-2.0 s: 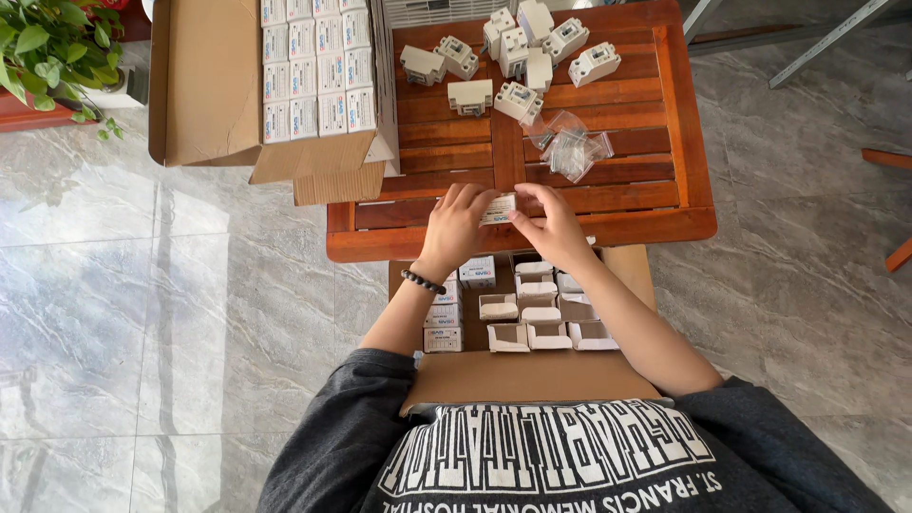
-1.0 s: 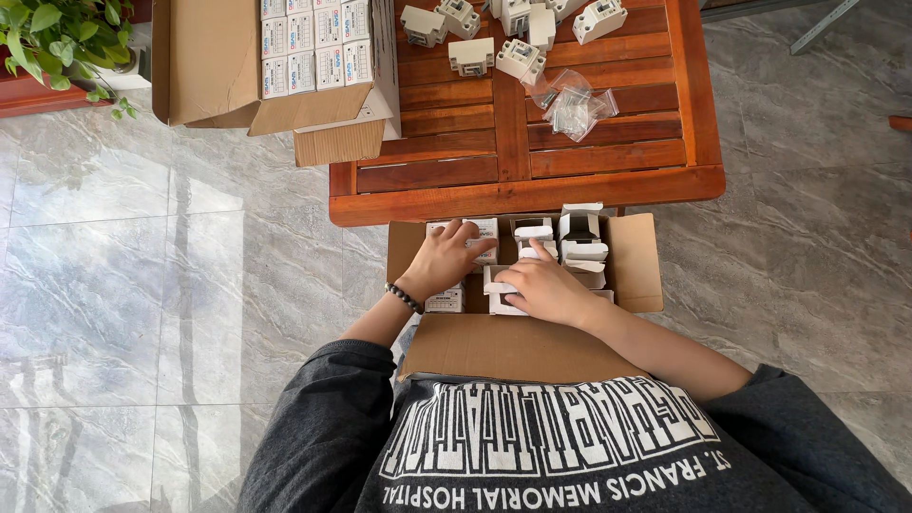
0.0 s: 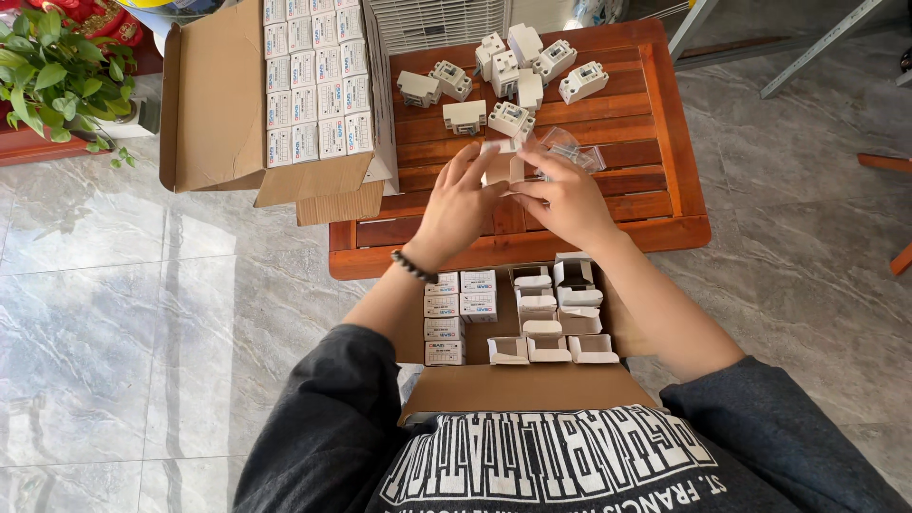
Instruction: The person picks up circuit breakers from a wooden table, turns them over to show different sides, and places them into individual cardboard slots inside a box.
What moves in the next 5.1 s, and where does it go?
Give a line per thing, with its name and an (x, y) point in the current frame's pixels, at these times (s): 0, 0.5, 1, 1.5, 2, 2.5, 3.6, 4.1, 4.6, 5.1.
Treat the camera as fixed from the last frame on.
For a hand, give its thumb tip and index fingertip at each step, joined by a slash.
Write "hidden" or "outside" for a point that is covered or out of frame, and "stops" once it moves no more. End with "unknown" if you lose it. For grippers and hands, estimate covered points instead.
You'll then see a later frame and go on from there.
small clear bag of screws: hidden hidden (538, 130) (520, 112) (503, 149) (521, 151) (523, 167) (524, 169) (530, 166) (516, 170)
left hand: (496, 202)/(503, 187) (507, 225)/(502, 221) (506, 226)/(499, 219) (509, 193)/(502, 157) (509, 178)/(507, 172) (502, 170)/(492, 137) (512, 201)/(509, 201) (509, 196)/(505, 206) (518, 220)/(524, 198) (507, 205)/(511, 202)
right hand: (517, 195)/(514, 188) (522, 236)/(521, 226) (525, 152)/(540, 135) (522, 134)/(525, 129) (535, 188)/(528, 161) (530, 185)/(524, 185) (534, 198)/(525, 193) stops

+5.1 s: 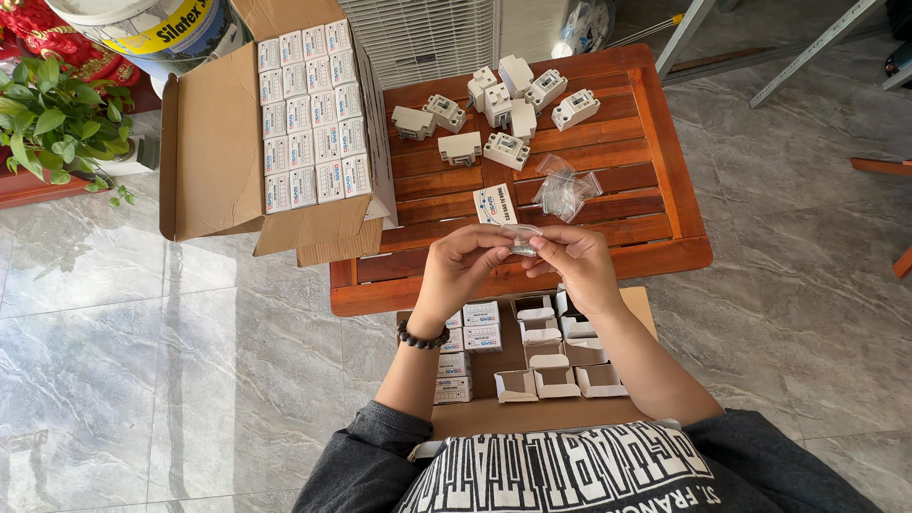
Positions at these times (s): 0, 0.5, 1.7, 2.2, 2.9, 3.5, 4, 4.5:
small clear bag of screws: (522, 239) (516, 235) (469, 213) (450, 228) stops
white circuit breaker: (459, 148) (459, 148) (459, 148) (459, 148) (459, 148) (465, 148) (459, 183) (517, 234)
left hand: (510, 247)/(514, 245) (506, 241)/(507, 237) (463, 201)/(457, 190) (448, 218)/(455, 218) (454, 231)/(455, 224) (449, 174)/(446, 137) (462, 194)/(447, 180) (485, 225)/(491, 214)
right hand: (532, 240)/(527, 232) (522, 247)/(520, 236) (524, 249)/(517, 241) (528, 246)/(520, 241) (527, 247)/(519, 244) (535, 245)/(525, 243) (532, 241)/(524, 238) (537, 249)/(563, 192)

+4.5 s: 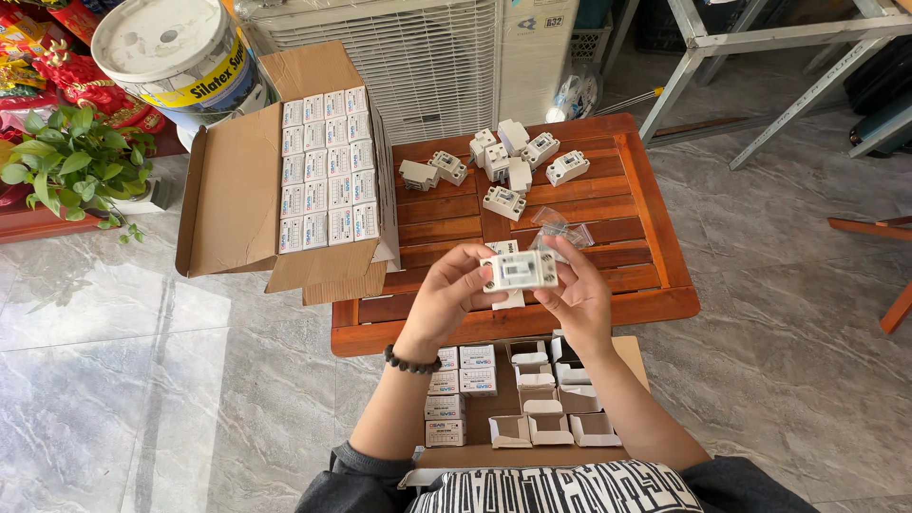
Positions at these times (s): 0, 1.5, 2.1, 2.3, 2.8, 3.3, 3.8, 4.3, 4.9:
white circuit breaker: (519, 271) (545, 277) (532, 296) (531, 284) (531, 280) (539, 285) (537, 278) (531, 285) (522, 286)
left hand: (487, 267)/(492, 257) (516, 299)/(508, 268) (511, 306)/(509, 266) (505, 299)/(493, 259) (499, 300)/(494, 277) (509, 307)/(494, 271) (511, 303)/(494, 261) (506, 304)/(493, 264) (491, 296)/(486, 281)
right hand: (535, 291)/(558, 239) (557, 292)/(576, 246) (531, 320)/(548, 283) (548, 307)/(566, 261) (558, 294)/(571, 250) (571, 304)/(570, 263) (568, 294)/(567, 259) (561, 300)/(568, 257) (551, 312)/(563, 282)

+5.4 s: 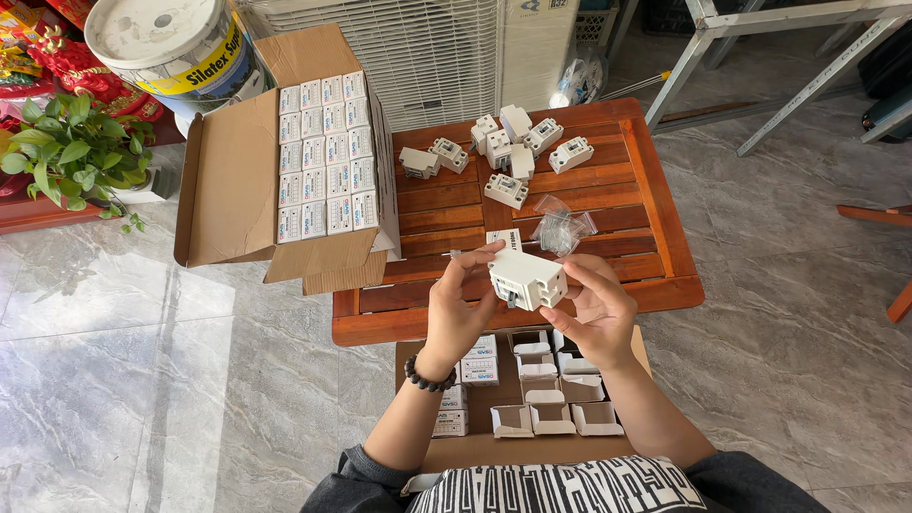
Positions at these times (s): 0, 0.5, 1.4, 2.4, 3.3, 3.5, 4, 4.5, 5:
open small white product box: (503, 242) (503, 242) (503, 242) (503, 242) (503, 242) (503, 242) (503, 242) (517, 294) (522, 312)
white circuit breaker: (527, 279) (547, 270) (542, 286) (533, 270) (535, 274) (524, 270) (505, 261) (503, 257) (548, 275)
left hand: (499, 286)/(490, 260) (518, 296)/(506, 251) (531, 312)/(530, 268) (497, 278)/(503, 265) (509, 294)/(530, 271) (501, 289)/(511, 266) (493, 284)/(482, 250) (498, 285)/(484, 244) (536, 292)/(533, 262)
right hand: (545, 313)/(568, 265) (577, 285)/(577, 247) (582, 277)/(559, 262) (548, 292)/(567, 251) (564, 265)/(554, 259) (576, 261)/(543, 259) (507, 307)/(513, 291) (528, 288)/(532, 283) (500, 321)/(525, 289)

